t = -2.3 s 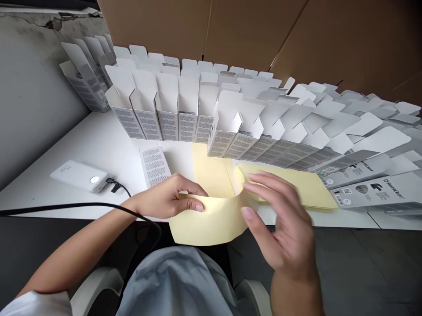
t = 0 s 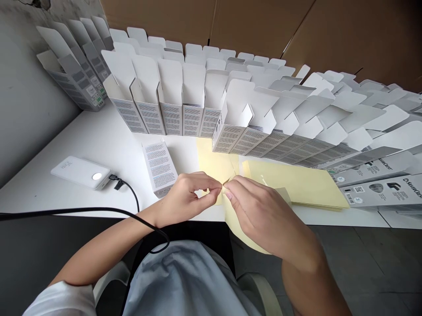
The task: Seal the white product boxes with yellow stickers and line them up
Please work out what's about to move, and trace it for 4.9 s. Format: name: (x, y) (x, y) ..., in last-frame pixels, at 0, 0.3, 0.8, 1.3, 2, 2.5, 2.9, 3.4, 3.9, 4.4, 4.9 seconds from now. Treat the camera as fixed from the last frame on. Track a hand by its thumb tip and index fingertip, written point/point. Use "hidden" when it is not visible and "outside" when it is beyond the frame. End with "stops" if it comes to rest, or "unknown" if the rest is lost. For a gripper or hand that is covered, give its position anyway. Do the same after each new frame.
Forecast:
yellow sticker sheet: (245, 219) (255, 216) (253, 216) (252, 196) (249, 182) stops
white product box: (160, 167) (160, 167) (160, 167) (160, 167) (160, 167) (160, 167) (151, 165) stops
left hand: (219, 193)/(228, 191) (222, 193)/(230, 192) (224, 196)/(227, 190) (209, 177)/(206, 180) (179, 177)/(181, 171) (166, 190)/(170, 183) (170, 193)/(171, 177) stops
right hand: (237, 198)/(233, 206) (239, 200)/(232, 206) (240, 199)/(235, 205) (244, 169)/(236, 165) (212, 164)/(210, 176) (177, 179)/(181, 185) (185, 182)/(183, 188) (167, 186)/(170, 191) (167, 185)/(170, 191) (167, 185)/(171, 193) (171, 185)/(172, 177)

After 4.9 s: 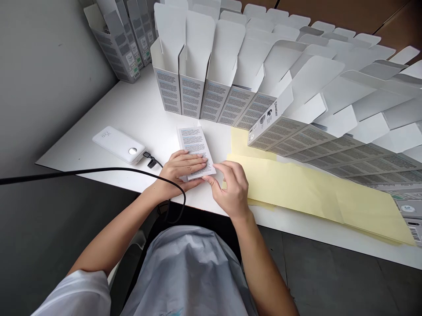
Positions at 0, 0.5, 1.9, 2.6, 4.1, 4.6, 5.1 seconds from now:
white product box: (196, 152) (195, 152) (196, 152) (196, 152) (155, 50) hidden hidden
white product box: (111, 45) (111, 45) (111, 45) (111, 45) (111, 45) (111, 34) (104, 37)
left hand: (203, 181)/(206, 165) (202, 180)/(205, 166) (202, 178)/(204, 161) (202, 181)/(207, 160) (165, 52)/(161, 58) (137, 45)/(124, 43) (116, 43)/(104, 44)
right hand: (207, 175)/(210, 167) (196, 177)/(205, 165) (196, 171)/(204, 161) (210, 172)/(205, 163) unknown

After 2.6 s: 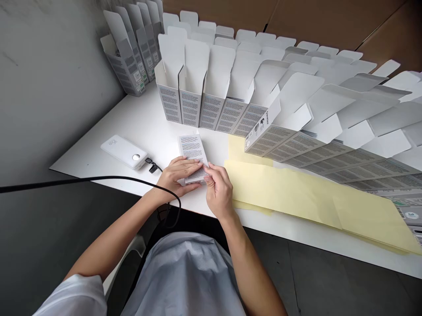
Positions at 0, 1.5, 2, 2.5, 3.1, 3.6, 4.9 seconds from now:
yellow sticker sheet: (282, 190) (282, 190) (282, 190) (282, 190) (282, 190) (268, 195) (265, 191)
white product box: (194, 158) (160, 65) hidden hidden hidden hidden hidden
white product box: (123, 64) (123, 64) (122, 59) (117, 65) (192, 168) (205, 160) (205, 160)
left hand: (200, 185)/(203, 165) (168, 71)/(165, 75) (144, 65)/(133, 64) (126, 66)/(116, 67) (204, 145)/(185, 140) (213, 138)/(202, 132) (282, 210)/(284, 195)

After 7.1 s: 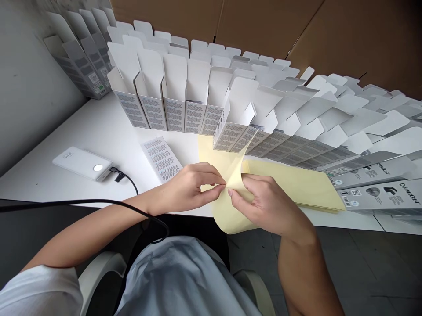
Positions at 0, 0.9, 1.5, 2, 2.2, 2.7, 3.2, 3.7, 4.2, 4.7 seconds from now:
yellow sticker sheet: (234, 193) (233, 196) (224, 182) (251, 194) (254, 186) (268, 179) (253, 178) stops
left hand: (222, 190)/(227, 187) (220, 192)/(224, 189) (213, 187)/(215, 189) (195, 174)/(197, 175) (192, 173)/(193, 175) (187, 170)/(186, 174) (179, 177)/(178, 175) (175, 182)/(173, 172) (176, 182)/(179, 168) (176, 181)/(178, 168)
right hand: (234, 189)/(256, 198) (232, 188)/(255, 197) (229, 189)/(250, 197) (247, 167)/(239, 165) (247, 163)/(244, 162) (240, 160)/(240, 161) (198, 166)/(197, 181) (191, 172)/(193, 178) (180, 177)/(180, 182) (177, 178)/(178, 184)

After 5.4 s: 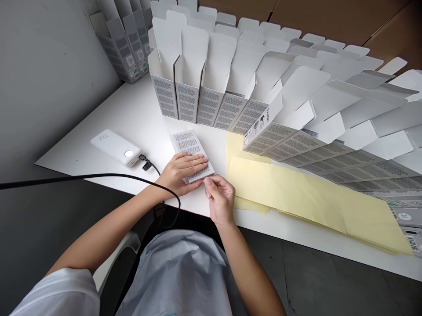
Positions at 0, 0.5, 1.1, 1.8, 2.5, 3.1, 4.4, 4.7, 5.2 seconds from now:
left hand: (204, 181)/(208, 166) (203, 181)/(208, 166) (203, 181)/(207, 166) (202, 183)/(208, 166) (204, 185)/(207, 163) (204, 182)/(201, 145) stops
right hand: (206, 179)/(204, 184) (205, 180)/(205, 186) (204, 178)/(204, 186) (203, 178)/(203, 186) (210, 178)/(210, 178) (204, 178)/(205, 165) (206, 176)/(206, 167) (206, 178)/(207, 166) (206, 167)/(208, 167)

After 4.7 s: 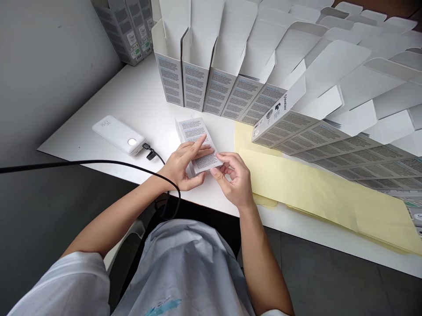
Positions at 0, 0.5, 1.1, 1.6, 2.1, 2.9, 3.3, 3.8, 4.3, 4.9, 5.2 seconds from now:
white product box: (198, 146) (197, 145) (198, 145) (199, 145) (202, 145) (264, 109) (267, 105) stops
white product box: (119, 29) (119, 29) (119, 29) (119, 29) (119, 29) (119, 29) (119, 29) outside (116, 40) (198, 147) (195, 145)
left hand: (205, 174)/(210, 135) (204, 174)/(210, 135) (203, 176)/(209, 134) (204, 174)/(211, 135) (192, 151)/(171, 122) (253, 126)/(250, 103) (233, 110)/(220, 106) outside/(100, 6) (104, 25)/(93, 28) (197, 115)/(180, 121) (193, 113)/(183, 117)
right hand: (213, 169)/(215, 158) (214, 159)/(215, 159) (201, 165)/(213, 157) (211, 164)/(214, 155) (213, 162)/(210, 155) (233, 191)/(233, 179) (230, 187)/(227, 180) unknown

